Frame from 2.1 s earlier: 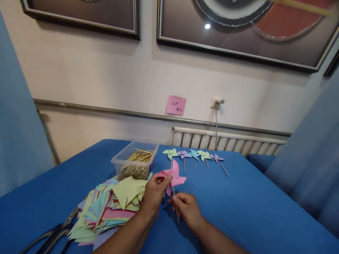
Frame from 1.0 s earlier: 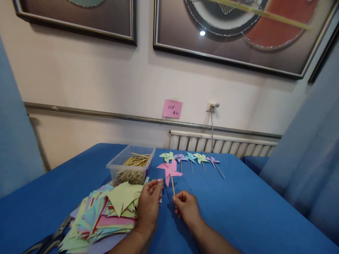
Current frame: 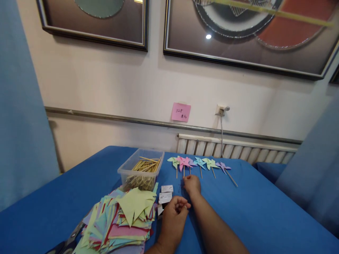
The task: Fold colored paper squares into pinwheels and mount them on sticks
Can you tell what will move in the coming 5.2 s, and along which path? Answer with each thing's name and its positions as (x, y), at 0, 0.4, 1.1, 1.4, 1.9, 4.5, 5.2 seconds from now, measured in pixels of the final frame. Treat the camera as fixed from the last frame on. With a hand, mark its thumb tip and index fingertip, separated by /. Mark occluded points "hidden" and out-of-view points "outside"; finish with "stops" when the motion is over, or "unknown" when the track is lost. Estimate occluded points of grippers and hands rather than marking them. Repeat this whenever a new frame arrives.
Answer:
thin wooden stick: hidden hidden hidden hidden hidden (157, 142) (200, 243)
left hand: (187, 206)/(188, 205) (187, 207)/(188, 206) (187, 208)/(187, 205) (187, 208)/(188, 205) (189, 212)/(192, 210) (157, 145)/(153, 150) (194, 226)/(190, 245)
right hand: (185, 177)/(187, 174) (184, 179)/(186, 178) (186, 181)/(185, 183) (184, 181)/(185, 183) (185, 184)/(185, 184) (175, 234)/(176, 236) (190, 219)/(181, 219)

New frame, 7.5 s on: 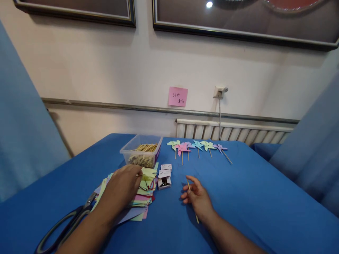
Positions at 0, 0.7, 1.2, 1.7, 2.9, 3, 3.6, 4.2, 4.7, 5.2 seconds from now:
thin wooden stick: (193, 202) (181, 204) (177, 199) stops
pale yellow paper square: (145, 176) (145, 172) (164, 196) (179, 184) (171, 189) (171, 189) (172, 189) (173, 189) (172, 190) (173, 203)
right hand: (184, 188)/(185, 180) (179, 188)/(179, 180) (187, 181)/(181, 180) (189, 180)/(188, 183) (177, 197)/(178, 202) (177, 196)/(178, 201) (177, 195)/(179, 201) (177, 194)/(179, 200) (175, 194)/(178, 200) (177, 198)/(179, 197)

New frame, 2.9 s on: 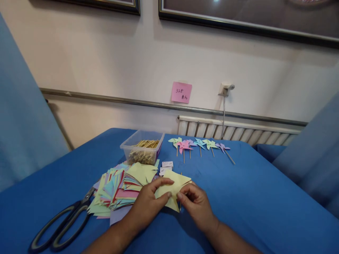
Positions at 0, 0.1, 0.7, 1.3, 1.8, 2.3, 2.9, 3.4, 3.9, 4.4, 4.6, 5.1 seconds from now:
pale yellow paper square: (173, 187) (173, 187) (174, 187) (175, 188) (174, 188) (175, 202) (180, 189) (178, 190) (168, 182) (169, 183) (171, 183) (174, 186)
left hand: (170, 193)/(174, 184) (171, 194)/(175, 184) (175, 193)/(170, 171) (177, 190)/(173, 179) (177, 190)/(173, 180) (174, 203)/(175, 191) (180, 197)/(181, 190) (178, 192)/(182, 188) (168, 183)/(173, 184) (169, 183)/(172, 187) (170, 185)/(169, 194) (174, 189)/(174, 200)
right hand: (179, 195)/(180, 200) (178, 195)/(180, 199) (179, 193)/(180, 199) (179, 192)/(180, 199) (177, 192)/(179, 198) (179, 197)/(181, 196) (183, 187)/(179, 180) (182, 189)/(179, 179) (184, 190)/(185, 178) (176, 204)/(173, 196) (176, 200)/(175, 203) (180, 195)/(182, 201)

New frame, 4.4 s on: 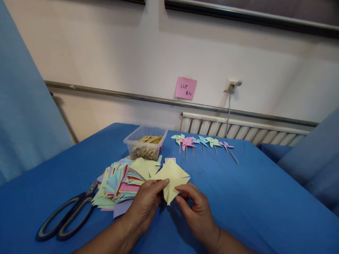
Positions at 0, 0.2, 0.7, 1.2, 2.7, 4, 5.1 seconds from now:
pale yellow paper square: (172, 179) (174, 179) (177, 182) (177, 182) (184, 189) (170, 180) (178, 186)
left hand: (172, 179)/(175, 183) (173, 181)/(172, 189) (177, 185)/(176, 195) (177, 185)/(176, 194) (183, 190)/(183, 187) (167, 178)/(169, 174) (178, 185)/(176, 193)
right hand: (179, 200)/(176, 192) (179, 196)/(178, 199) (183, 191)/(185, 197) (182, 192)/(185, 198) (184, 184)/(181, 181) (176, 203)/(176, 190) (180, 190)/(185, 196)

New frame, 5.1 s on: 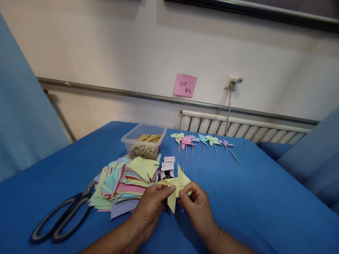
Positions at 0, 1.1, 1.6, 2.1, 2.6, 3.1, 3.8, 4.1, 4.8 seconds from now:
pale yellow paper square: (177, 186) (178, 200) (182, 186) (180, 186) (168, 181) (173, 185) (176, 187) (175, 188) (177, 196)
left hand: (177, 185)/(175, 194) (178, 198)/(178, 199) (181, 192)/(183, 187) (181, 186)/(182, 180) (167, 178)/(169, 172) (176, 186)/(178, 182) (178, 186)/(179, 191) (178, 187)/(179, 190) (180, 196)/(180, 198)
right hand: (179, 190)/(184, 197) (177, 199)/(180, 198) (185, 183)/(183, 185) (183, 184)/(180, 184) (179, 199)/(180, 186) (179, 193)/(180, 197) (179, 192)/(182, 197) (178, 192)/(182, 199) (178, 194)/(176, 189)

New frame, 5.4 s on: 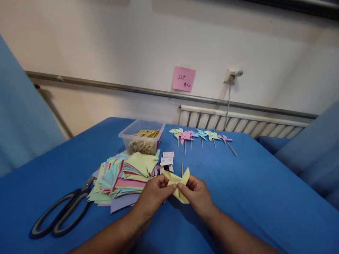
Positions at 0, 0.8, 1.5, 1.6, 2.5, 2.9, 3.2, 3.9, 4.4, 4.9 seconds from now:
pale yellow paper square: (177, 185) (156, 163) (158, 165) (158, 166) (160, 168) (174, 180) stops
small metal thumbtack: hidden hidden hidden hidden (171, 165) (189, 178) (200, 217) hidden hidden hidden
left hand: (180, 184)/(176, 185) (155, 163)/(154, 165) (157, 164)/(154, 171) (157, 165)/(155, 172) (158, 166)/(156, 174) (175, 179)/(169, 184) (175, 178)/(169, 183) (178, 178)/(172, 183) (177, 179)/(170, 184) (174, 177)/(168, 181)
right hand: (178, 184)/(177, 183) (169, 173)/(165, 172) (168, 169)/(165, 168) (169, 169)/(167, 169) (174, 160)/(175, 165) (188, 171)/(192, 177) (191, 170)/(191, 174) unknown

